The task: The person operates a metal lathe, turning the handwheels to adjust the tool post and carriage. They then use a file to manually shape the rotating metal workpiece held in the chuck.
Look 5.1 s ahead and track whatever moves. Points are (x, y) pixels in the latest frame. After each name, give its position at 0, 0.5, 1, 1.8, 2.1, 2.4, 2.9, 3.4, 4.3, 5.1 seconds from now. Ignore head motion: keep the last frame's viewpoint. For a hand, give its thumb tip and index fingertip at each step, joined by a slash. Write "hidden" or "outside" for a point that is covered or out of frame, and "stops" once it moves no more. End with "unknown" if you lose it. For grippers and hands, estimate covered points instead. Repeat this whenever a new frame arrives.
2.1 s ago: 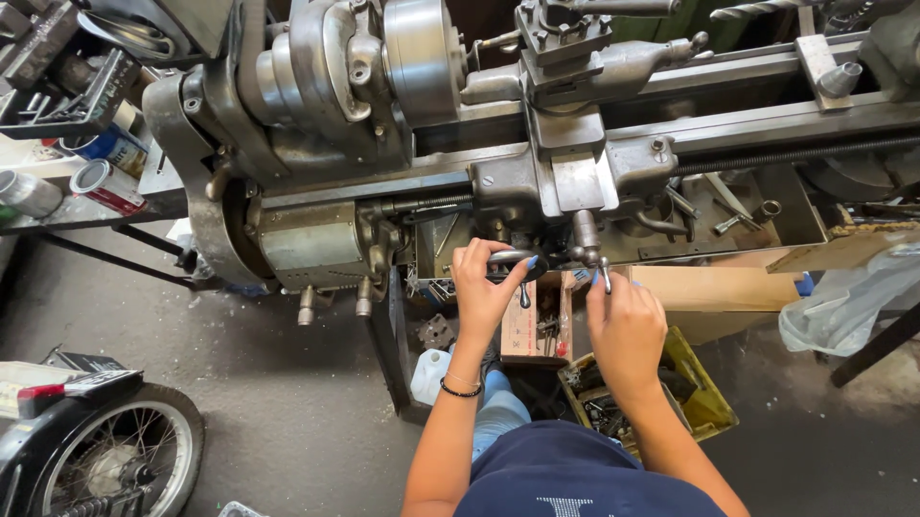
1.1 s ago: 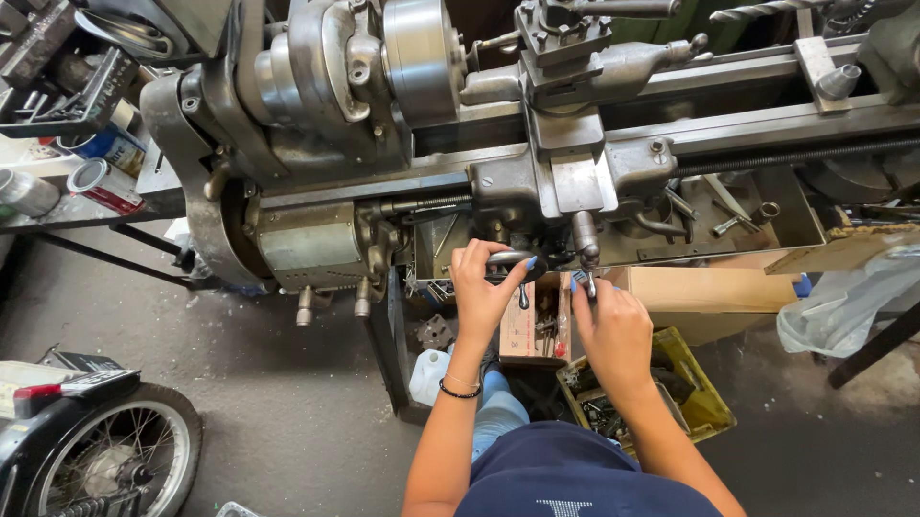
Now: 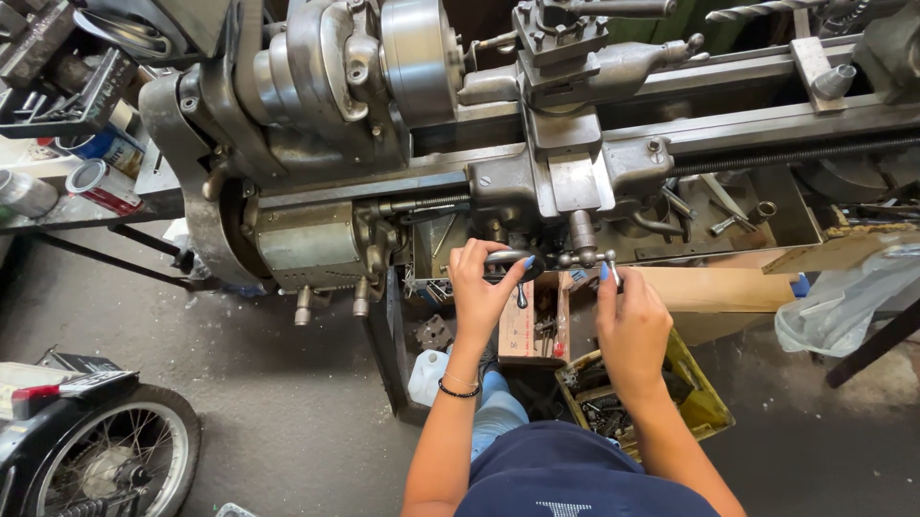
left hand: (529, 263)/(506, 255) (530, 264)/(506, 255) (529, 264)/(506, 254) (513, 270)/(494, 240) (536, 269)/(529, 246) (533, 261)/(524, 248) (527, 262)/(523, 246) (529, 264)/(527, 245) stops
right hand: (607, 277)/(612, 277) (606, 272)/(614, 271) (605, 270)/(613, 270) (606, 272)/(616, 268) (608, 273)/(617, 271) (609, 266)/(620, 261) (607, 273)/(619, 263) (605, 274)/(610, 265) (603, 283)/(616, 278) (604, 296)/(597, 284)

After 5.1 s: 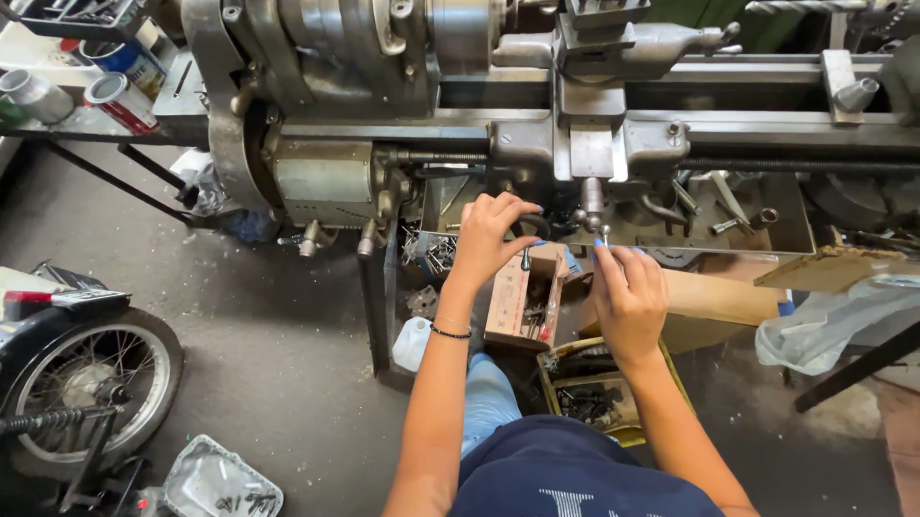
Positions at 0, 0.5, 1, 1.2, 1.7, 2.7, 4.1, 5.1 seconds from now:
right hand: (602, 260)/(598, 247) (604, 260)/(600, 246) (604, 260)/(598, 247) (604, 259)/(597, 247) (598, 258)/(594, 247) (587, 257)/(585, 246) (587, 255)/(588, 246) (604, 249)/(597, 221)

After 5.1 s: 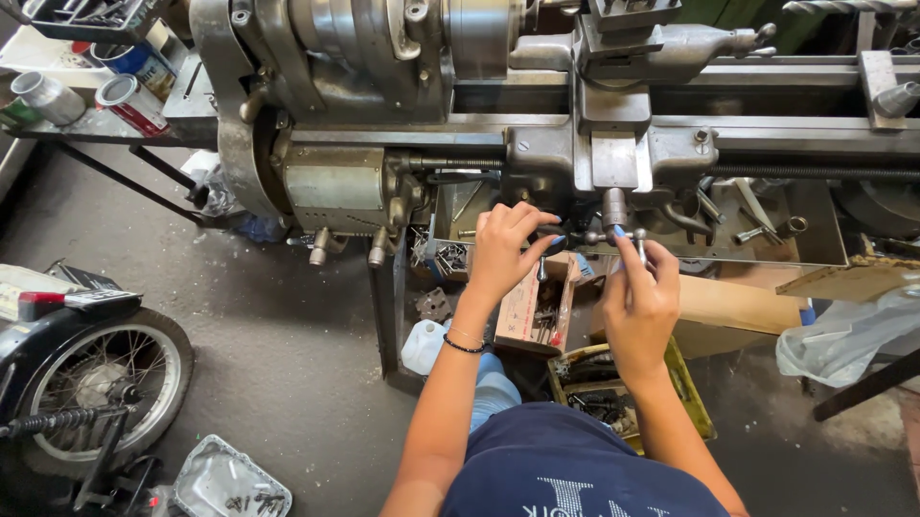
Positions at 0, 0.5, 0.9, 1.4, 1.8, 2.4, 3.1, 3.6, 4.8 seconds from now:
right hand: (626, 263)/(619, 234) (591, 239)/(644, 215) (593, 243)/(637, 216) stops

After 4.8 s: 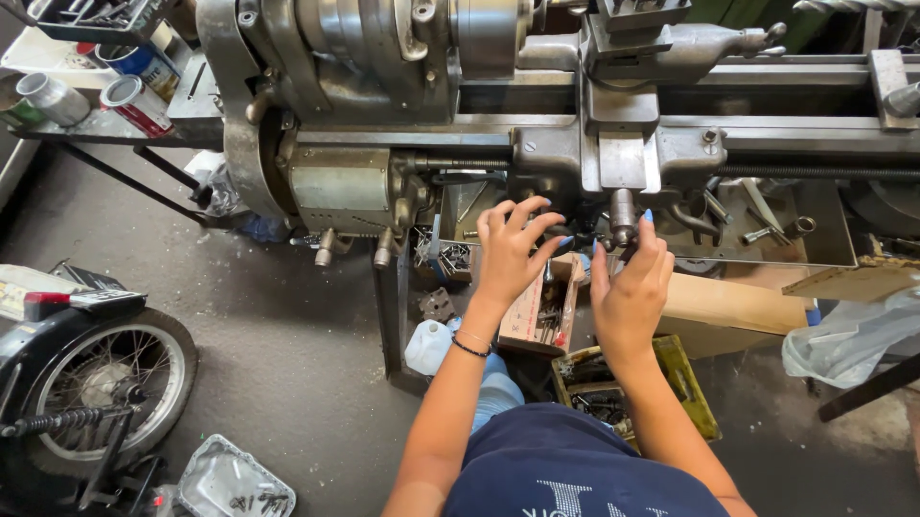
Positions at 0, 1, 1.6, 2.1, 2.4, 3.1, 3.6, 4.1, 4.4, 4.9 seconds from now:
left hand: (563, 238)/(560, 222) (568, 238)/(563, 221) (517, 260)/(551, 261) (483, 255)/(542, 255) (478, 241)/(537, 255) (477, 240)/(528, 262) (478, 239)/(529, 261) (478, 233)/(527, 258) (482, 235)/(504, 244) (568, 233)/(560, 212)

